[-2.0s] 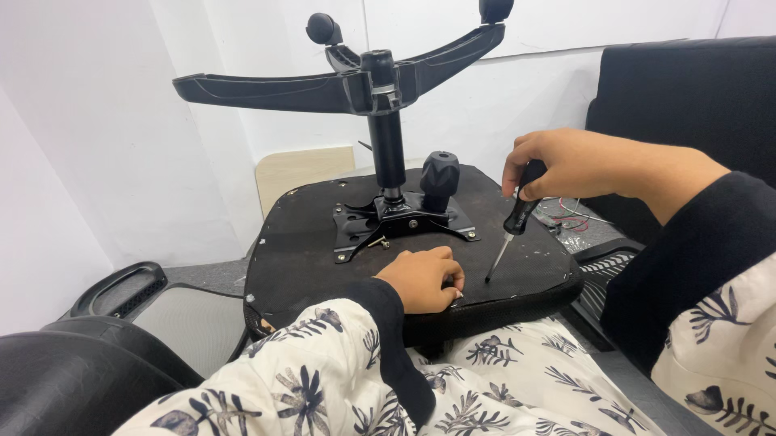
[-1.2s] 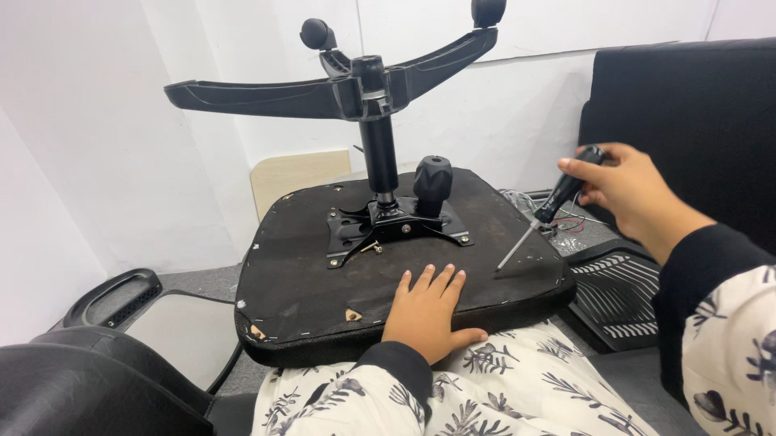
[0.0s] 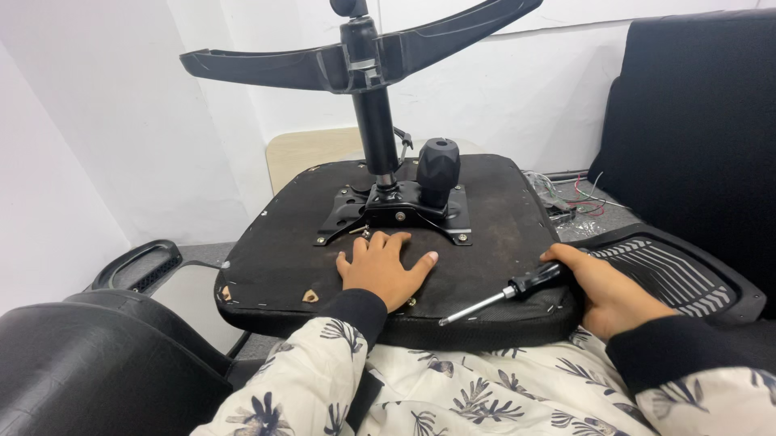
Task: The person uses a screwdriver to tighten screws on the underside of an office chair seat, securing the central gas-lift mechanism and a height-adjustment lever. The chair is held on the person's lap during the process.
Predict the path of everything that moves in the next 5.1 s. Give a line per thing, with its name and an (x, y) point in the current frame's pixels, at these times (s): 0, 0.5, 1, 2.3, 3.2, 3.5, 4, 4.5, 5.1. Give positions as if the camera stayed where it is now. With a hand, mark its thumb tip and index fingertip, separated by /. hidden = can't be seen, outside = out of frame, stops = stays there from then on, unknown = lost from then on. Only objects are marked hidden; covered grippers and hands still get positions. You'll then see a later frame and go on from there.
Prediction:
black-handled screwdriver: (512, 289) (517, 308) (536, 200) (478, 178) (466, 175) (473, 177) (472, 176) (486, 176) (479, 180)
left hand: (431, 261)/(404, 243) (457, 264)/(448, 233) (458, 253)/(451, 243) stops
right hand: (551, 256)/(544, 266) (540, 253)/(544, 272) (576, 116)/(580, 139) (463, 119)/(480, 129) (463, 132)/(459, 110) (476, 136)/(464, 115) (471, 147)/(475, 113) (478, 145)/(497, 113) (462, 160)/(475, 122)

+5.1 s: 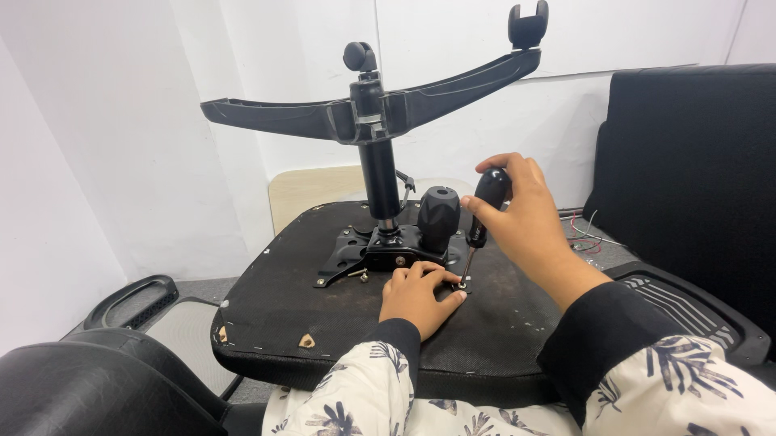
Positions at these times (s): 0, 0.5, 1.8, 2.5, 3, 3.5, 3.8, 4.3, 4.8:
right hand: (464, 205)/(479, 171) (474, 199)/(511, 156) (445, 210)/(466, 187) (495, 196)/(494, 151) (487, 191)/(480, 160) (476, 198)/(467, 165) (460, 189)/(480, 168) (449, 181)/(461, 171) (472, 172)/(460, 162)

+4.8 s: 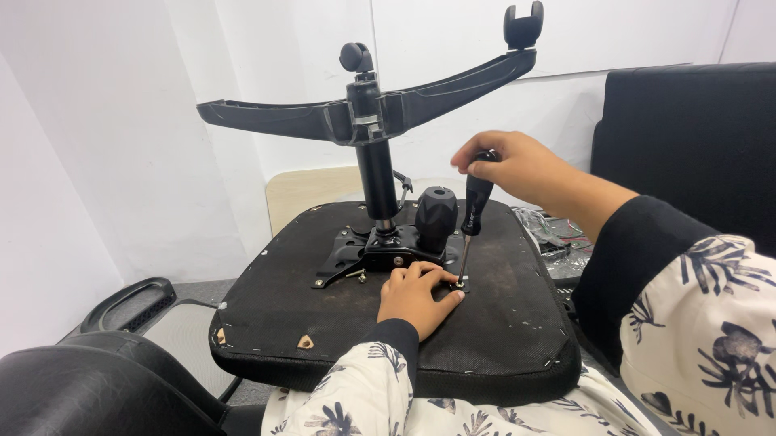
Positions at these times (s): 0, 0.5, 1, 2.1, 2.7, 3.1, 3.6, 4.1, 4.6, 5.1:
black-handled screwdriver: (473, 216) (470, 211) (538, 243) (486, 264) (498, 264) (494, 269) (489, 276) stops
left hand: (459, 298)/(452, 284) (462, 296)/(452, 283) (466, 283)/(454, 280) (455, 292)/(461, 284) (458, 289)/(460, 278) (459, 294)/(460, 271) (451, 288)/(461, 283) (461, 284)/(461, 284) stops
right hand: (468, 172)/(457, 162) (487, 157)/(477, 122) (591, 231)/(615, 234) (461, 295)/(479, 302) (502, 285)/(502, 275) (500, 287)/(501, 276) stops

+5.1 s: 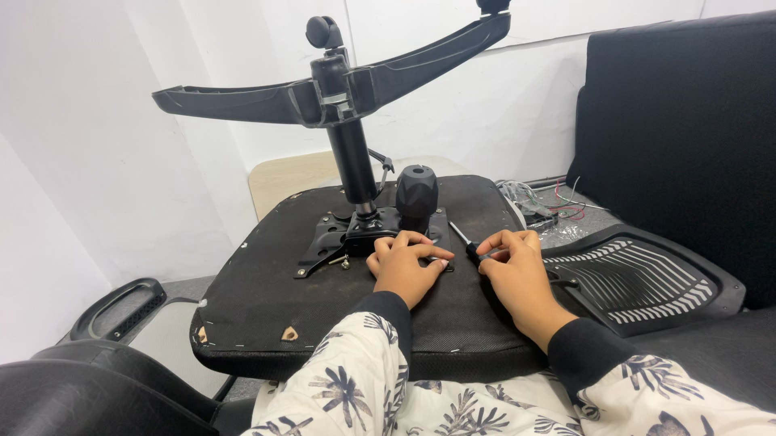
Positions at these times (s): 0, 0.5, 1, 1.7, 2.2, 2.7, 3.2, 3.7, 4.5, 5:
left hand: (447, 265)/(448, 262) (458, 263)/(438, 260) (453, 266)/(452, 257) (472, 250)/(439, 239) (455, 265)/(439, 251) (450, 268)/(440, 259) (456, 268)/(433, 255) (458, 258)/(434, 248) (455, 264)/(432, 252) (457, 241)/(430, 248)

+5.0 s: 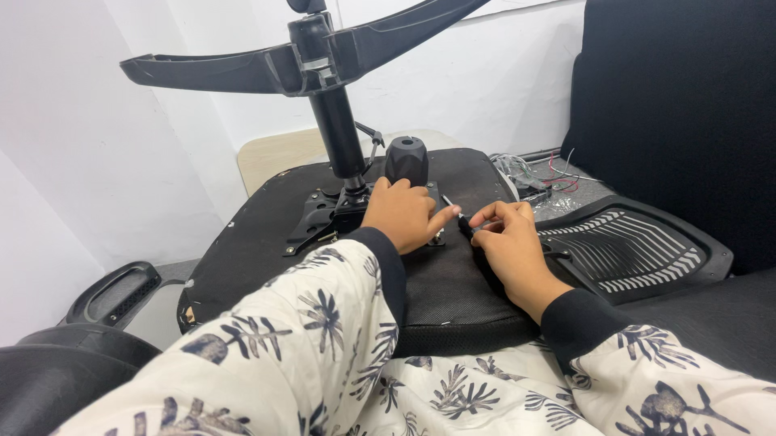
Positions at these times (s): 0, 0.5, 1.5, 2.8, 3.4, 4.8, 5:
left hand: (449, 215)/(421, 223) (442, 242)/(433, 231) (450, 232)/(434, 225) (443, 233)/(412, 236) (444, 235)/(426, 229) (445, 234)/(429, 224) (445, 232)/(418, 230)

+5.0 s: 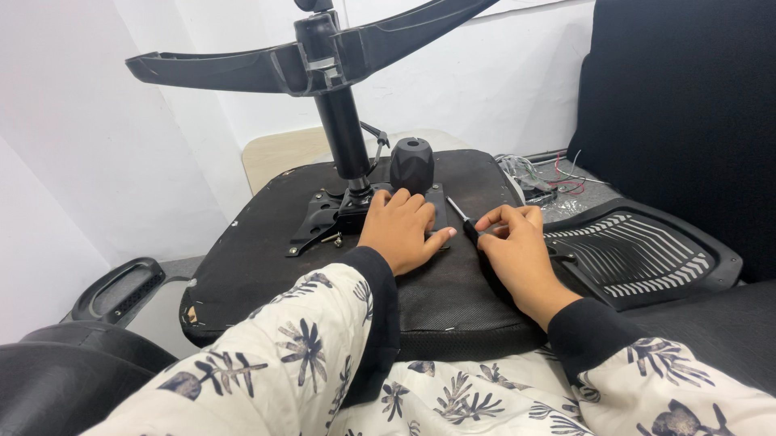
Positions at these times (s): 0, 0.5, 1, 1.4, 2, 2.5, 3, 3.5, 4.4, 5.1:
black-handled screwdriver: (470, 230) (499, 191) (484, 153) (465, 169) (466, 165) (462, 167) (444, 169) stops
left hand: (449, 236)/(422, 233) (440, 245)/(436, 236) (448, 239)/(439, 243) (449, 241)/(437, 244) (450, 240)/(433, 245) (452, 244)/(439, 237) stops
right hand: (479, 243)/(482, 230) (509, 186)/(531, 162) (488, 122)/(518, 68) (470, 142)/(491, 87) (468, 137)/(491, 85) (470, 139)/(475, 89) (441, 142)/(438, 94) (442, 143)/(455, 94) (442, 148)/(454, 97) (446, 148)/(455, 91)

